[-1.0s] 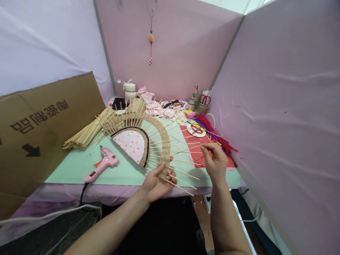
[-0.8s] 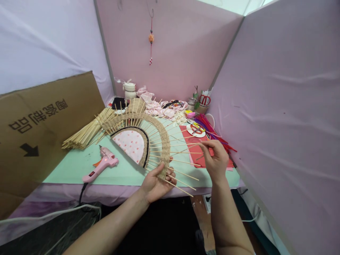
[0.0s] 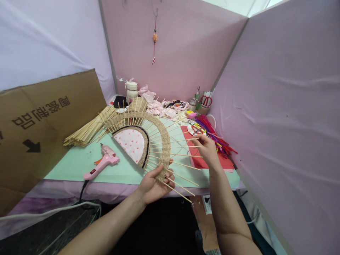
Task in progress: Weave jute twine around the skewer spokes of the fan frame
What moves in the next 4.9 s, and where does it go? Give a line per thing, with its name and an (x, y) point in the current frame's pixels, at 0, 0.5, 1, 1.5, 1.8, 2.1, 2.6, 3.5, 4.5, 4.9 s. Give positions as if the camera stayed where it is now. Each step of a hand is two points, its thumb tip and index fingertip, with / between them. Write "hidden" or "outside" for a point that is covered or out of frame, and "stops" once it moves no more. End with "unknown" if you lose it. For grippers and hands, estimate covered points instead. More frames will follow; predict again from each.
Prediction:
semicircular fan frame with skewer spokes: (147, 143) (150, 145) (152, 146) (151, 145) (151, 145) (150, 145) (149, 144) (154, 139) (147, 136) (150, 135)
jute twine strand: (183, 145) (178, 143) (179, 145) (178, 145) (178, 147) (178, 147) (176, 147) (173, 158) (166, 157) (168, 157)
left hand: (164, 164)/(171, 161) (170, 169)/(176, 165) (173, 173)/(179, 164) (173, 173)/(178, 166) (172, 174)/(178, 165) (171, 174)/(177, 166) (162, 168)/(164, 163) (151, 169)/(152, 165) (164, 163)/(162, 160) (156, 156)/(161, 156)
right hand: (192, 139)/(192, 140) (174, 139)/(174, 141) (177, 145)/(173, 144) (177, 147)/(174, 143) (177, 144)/(177, 146) (177, 144)/(176, 146) (176, 144)/(174, 146) (173, 156)/(173, 160) (165, 154)/(163, 157) (168, 152)/(166, 156)

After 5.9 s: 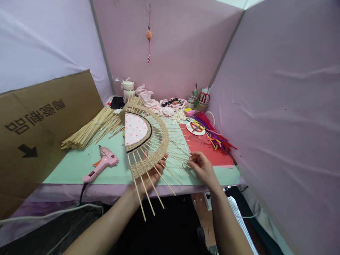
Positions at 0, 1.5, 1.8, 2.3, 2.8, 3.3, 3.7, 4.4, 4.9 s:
jute twine strand: (184, 163) (171, 145) (171, 146) (171, 147) (170, 145) (171, 146) (171, 145) (175, 144) (175, 144)
left hand: (150, 153)/(164, 152) (151, 155)/(161, 152) (154, 153)/(162, 149) (158, 157)/(160, 147) (155, 156)/(160, 148) (159, 161)/(160, 148) (160, 162)/(160, 149) (150, 176)/(158, 170) (114, 185)/(112, 180)
right hand: (188, 161)/(190, 154) (165, 138)/(166, 137) (167, 140)/(168, 138) (168, 141)/(172, 141) (174, 152)/(172, 141) (170, 146)/(172, 148) (170, 146)/(170, 145) (174, 142)/(174, 141) (174, 143)/(175, 143)

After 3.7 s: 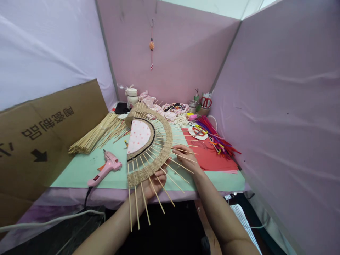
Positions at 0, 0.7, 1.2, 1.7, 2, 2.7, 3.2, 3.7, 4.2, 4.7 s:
pink hot glue gun: (108, 166) (108, 166) (108, 166) (109, 166) (106, 159) (156, 151) stops
left hand: (162, 167)/(162, 153) (153, 181)/(161, 175) (117, 190)/(116, 184) (109, 171)/(103, 166) (108, 166)/(111, 164) (159, 153)/(156, 162) stops
right hand: (172, 151)/(172, 149) (177, 147)/(176, 146) stops

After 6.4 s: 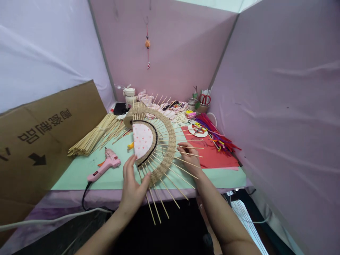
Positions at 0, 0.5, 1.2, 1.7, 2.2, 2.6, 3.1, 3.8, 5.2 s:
jute twine strand: (178, 147) (179, 149) (180, 150) (187, 157) (191, 149) (177, 137) (176, 134) (175, 130) (176, 133)
left hand: (148, 171)/(140, 157) (174, 153)/(174, 152) (177, 155)/(181, 152) (174, 155)/(178, 157) (175, 155)/(178, 156) (174, 154)/(177, 155) (174, 157)/(176, 156) (166, 146)/(165, 136) (165, 140)/(164, 150)
right hand: (178, 147)/(178, 145) (179, 147)/(180, 149) (179, 148)/(181, 150) (193, 158)/(194, 159) (201, 147)/(201, 149) (175, 131)/(176, 135) (173, 126)/(175, 130) (170, 125)/(173, 128) (178, 121)/(180, 126)

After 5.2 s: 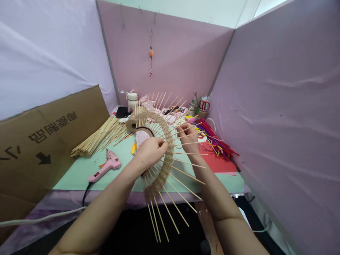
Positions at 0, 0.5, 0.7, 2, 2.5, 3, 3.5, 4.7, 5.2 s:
jute twine strand: (176, 137) (177, 137) (180, 137) (178, 132) (175, 131) (182, 133) (189, 128) (174, 123) (170, 123)
left hand: (165, 143)/(163, 153) (173, 148)/(163, 152) (172, 148)/(163, 150) (172, 148)/(162, 151) (171, 148)/(177, 140) (170, 149)/(174, 142) (171, 150)/(174, 142) (170, 143)/(173, 131) (165, 141)/(172, 137)
right hand: (178, 126)/(180, 130) (179, 128)/(182, 131) (186, 129)/(187, 134) (179, 127)/(181, 127) (171, 127)/(172, 127) (190, 124)/(195, 122) (203, 120)/(208, 111) (168, 119)/(167, 116) (164, 119)/(164, 117)

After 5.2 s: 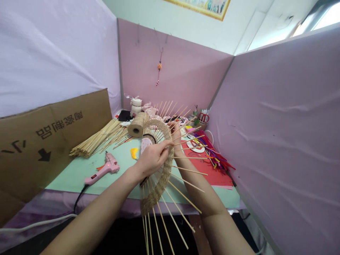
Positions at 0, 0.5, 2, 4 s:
semicircular fan frame with skewer spokes: (156, 151) (160, 151) (154, 154) (151, 157)
jute twine strand: (173, 132) (173, 130) (176, 117) hidden
left hand: (168, 149)/(174, 145) (166, 150)/(168, 139) (159, 148)/(168, 136) (149, 135)/(157, 127)
right hand: (167, 127)/(167, 126) (170, 124)/(170, 124) (182, 101)/(184, 96) (153, 134)/(151, 135)

